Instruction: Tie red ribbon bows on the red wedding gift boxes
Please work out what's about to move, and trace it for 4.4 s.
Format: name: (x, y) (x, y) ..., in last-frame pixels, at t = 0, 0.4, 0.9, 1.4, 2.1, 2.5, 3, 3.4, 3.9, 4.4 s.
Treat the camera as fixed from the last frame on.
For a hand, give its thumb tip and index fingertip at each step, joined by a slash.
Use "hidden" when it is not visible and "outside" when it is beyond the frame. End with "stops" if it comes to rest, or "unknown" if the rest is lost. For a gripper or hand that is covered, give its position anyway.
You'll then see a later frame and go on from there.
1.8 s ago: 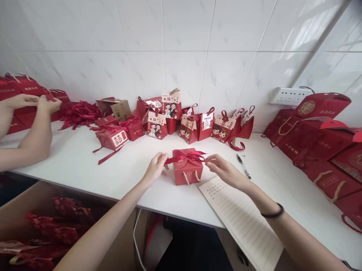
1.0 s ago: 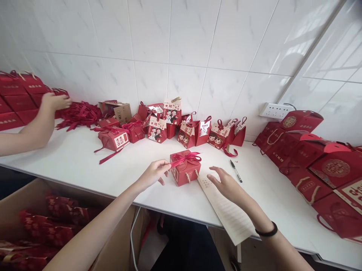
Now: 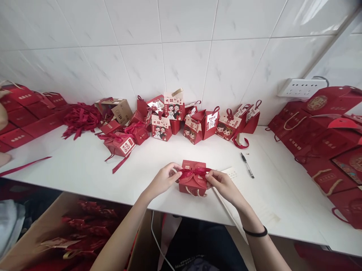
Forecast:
left hand: (181, 172)/(182, 172) (183, 166)/(181, 170) (183, 170)/(184, 172) (183, 175)/(187, 174) (187, 167)/(186, 167) (184, 171)/(183, 172) (181, 171)/(181, 176) (181, 178)/(188, 173) (194, 174)/(193, 174) (194, 174)/(193, 175)
right hand: (205, 173)/(208, 183) (206, 170)/(209, 181) (191, 184)/(191, 181) (187, 186)/(180, 183) (192, 193)/(187, 190) (192, 192)/(187, 190) (191, 193)/(186, 192) (193, 196)/(187, 194) (191, 195)/(186, 196) (194, 199)/(191, 195)

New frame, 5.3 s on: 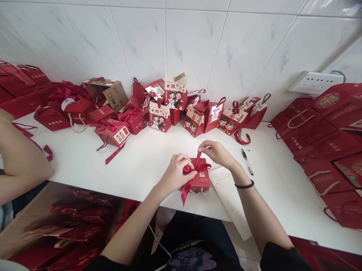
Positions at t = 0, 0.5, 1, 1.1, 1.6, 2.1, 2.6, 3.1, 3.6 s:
left hand: (194, 171)/(193, 172) (185, 164)/(178, 172) (184, 166)/(180, 176) (184, 166)/(180, 176) (182, 167)/(180, 177) (183, 165)/(179, 178) (184, 166)/(179, 178) stops
right hand: (198, 149)/(199, 154) (204, 168)/(207, 169) (210, 166)/(214, 179) (211, 166)/(214, 179) (210, 167)/(212, 178) (210, 168)/(209, 177) (212, 169)/(208, 176) (211, 170)/(215, 180) (220, 168)/(216, 183)

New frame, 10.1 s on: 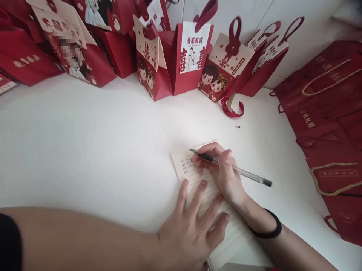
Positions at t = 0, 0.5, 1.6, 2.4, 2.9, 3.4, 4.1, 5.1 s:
clear pen with black grip: (232, 168) (242, 168) (237, 165) (266, 154) (238, 146) (231, 144) (232, 140) hidden
left hand: (217, 250)/(228, 215) (215, 231)/(226, 215) stops
right hand: (222, 148)/(203, 155) (201, 154)/(211, 171) (201, 159)/(208, 174) (229, 133)/(233, 142) (246, 131)/(235, 121) (236, 132)/(230, 135) (235, 135)/(230, 137) unknown

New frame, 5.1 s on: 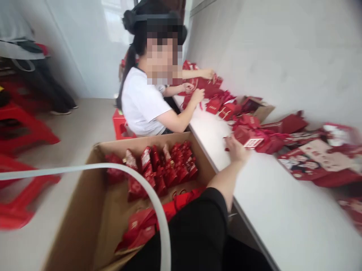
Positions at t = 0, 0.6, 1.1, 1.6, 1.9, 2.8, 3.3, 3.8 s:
bride-and-groom gift box with red ribbon loop: (308, 162) (308, 162) (305, 158) (342, 174) outside outside outside outside

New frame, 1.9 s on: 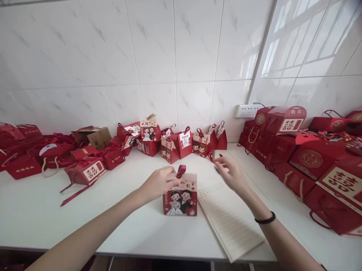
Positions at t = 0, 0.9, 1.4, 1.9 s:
clear pen with black grip: (221, 178) (213, 173) stops
bride-and-groom gift box with red ribbon loop: (180, 196) (186, 200) (188, 202) (190, 203)
left hand: (180, 178)/(173, 178) (186, 177)/(183, 166) (184, 179)/(191, 166) (185, 182)/(191, 166)
right hand: (216, 164)/(213, 164) (190, 181)/(191, 183) stops

